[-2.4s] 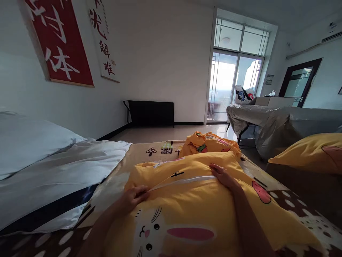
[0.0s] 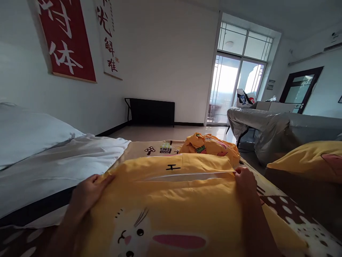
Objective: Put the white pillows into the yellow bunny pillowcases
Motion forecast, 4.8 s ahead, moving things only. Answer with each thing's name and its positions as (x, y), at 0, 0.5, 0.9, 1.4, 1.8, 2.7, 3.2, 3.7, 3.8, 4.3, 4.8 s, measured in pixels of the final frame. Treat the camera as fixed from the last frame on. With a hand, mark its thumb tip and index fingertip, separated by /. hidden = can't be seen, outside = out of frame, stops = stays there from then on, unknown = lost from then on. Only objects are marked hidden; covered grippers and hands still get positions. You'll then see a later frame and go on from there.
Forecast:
yellow bunny pillowcase with white pillow inside: (176, 206) (184, 206) (182, 206) (181, 207) (187, 203) (188, 203) (186, 204) (186, 205) (187, 205) stops
left hand: (115, 175)/(107, 186) (137, 189)/(139, 179) (168, 194)/(168, 192) (160, 194)/(165, 198) (176, 193)/(176, 200) (228, 189)/(227, 189) (232, 188)/(229, 187) (232, 182)/(231, 184) (231, 182)/(231, 184) (232, 181)/(231, 178) (230, 181)/(227, 183)
right hand: (234, 172)/(233, 175) (225, 177)/(225, 177) (210, 190)/(205, 183) (206, 185)/(203, 190) (229, 187)/(225, 189) (229, 185)/(228, 184) (228, 185)/(229, 184) (230, 179)/(234, 185) (231, 178)/(234, 186) (231, 179)/(231, 184) (233, 181)/(234, 186)

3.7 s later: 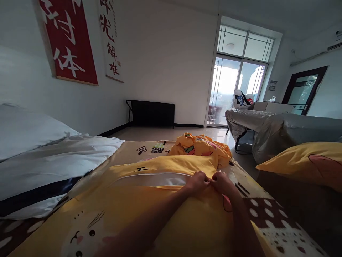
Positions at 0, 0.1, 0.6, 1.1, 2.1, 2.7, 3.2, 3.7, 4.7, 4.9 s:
right hand: (210, 180)/(213, 187) (210, 180)/(213, 188) (212, 181)/(212, 186) (213, 183)/(213, 188) (210, 184)/(209, 186) (209, 183)/(211, 185) (202, 181)/(198, 180) (196, 182)/(195, 182) (202, 179)/(199, 181) (202, 178)/(200, 180)

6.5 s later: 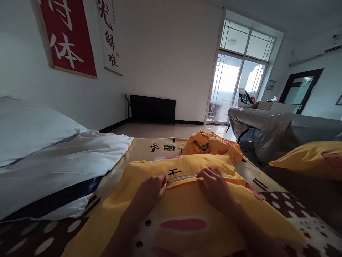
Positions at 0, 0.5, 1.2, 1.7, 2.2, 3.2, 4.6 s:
yellow bunny pillowcase with white pillow inside: (184, 203) (186, 204) (191, 202) stops
left hand: (165, 183)/(165, 188) (166, 187)/(166, 191) (166, 184)/(163, 186) (147, 182)/(144, 187) unknown
right hand: (201, 178)/(198, 179) (173, 190)/(171, 190) (172, 186)/(171, 189) (172, 181)/(171, 186) (171, 184)/(170, 189) (172, 185)/(171, 188) (203, 175)/(200, 177)

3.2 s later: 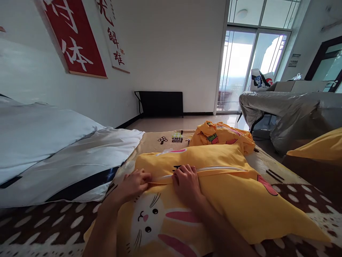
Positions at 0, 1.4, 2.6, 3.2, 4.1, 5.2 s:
left hand: (149, 183)/(148, 187) (146, 177)/(144, 184) (151, 175)/(143, 183) (154, 178)/(146, 183) stops
right hand: (174, 175)/(174, 178) (206, 165)/(203, 167) (217, 165)/(213, 165) (211, 163)/(211, 166) stops

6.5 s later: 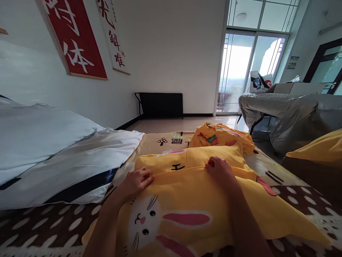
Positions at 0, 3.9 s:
yellow bunny pillowcase with white pillow inside: (194, 192) (196, 234)
left hand: (154, 176)/(147, 184) (174, 194)/(184, 174)
right hand: (206, 165)/(207, 168) (228, 178)/(224, 169)

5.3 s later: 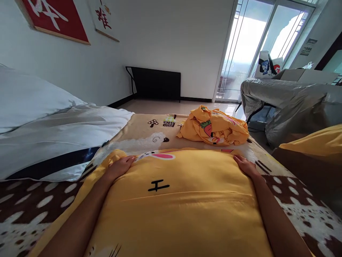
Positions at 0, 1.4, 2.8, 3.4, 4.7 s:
right hand: (234, 157)/(232, 157) (192, 205)/(187, 171) (193, 205)/(187, 170) unknown

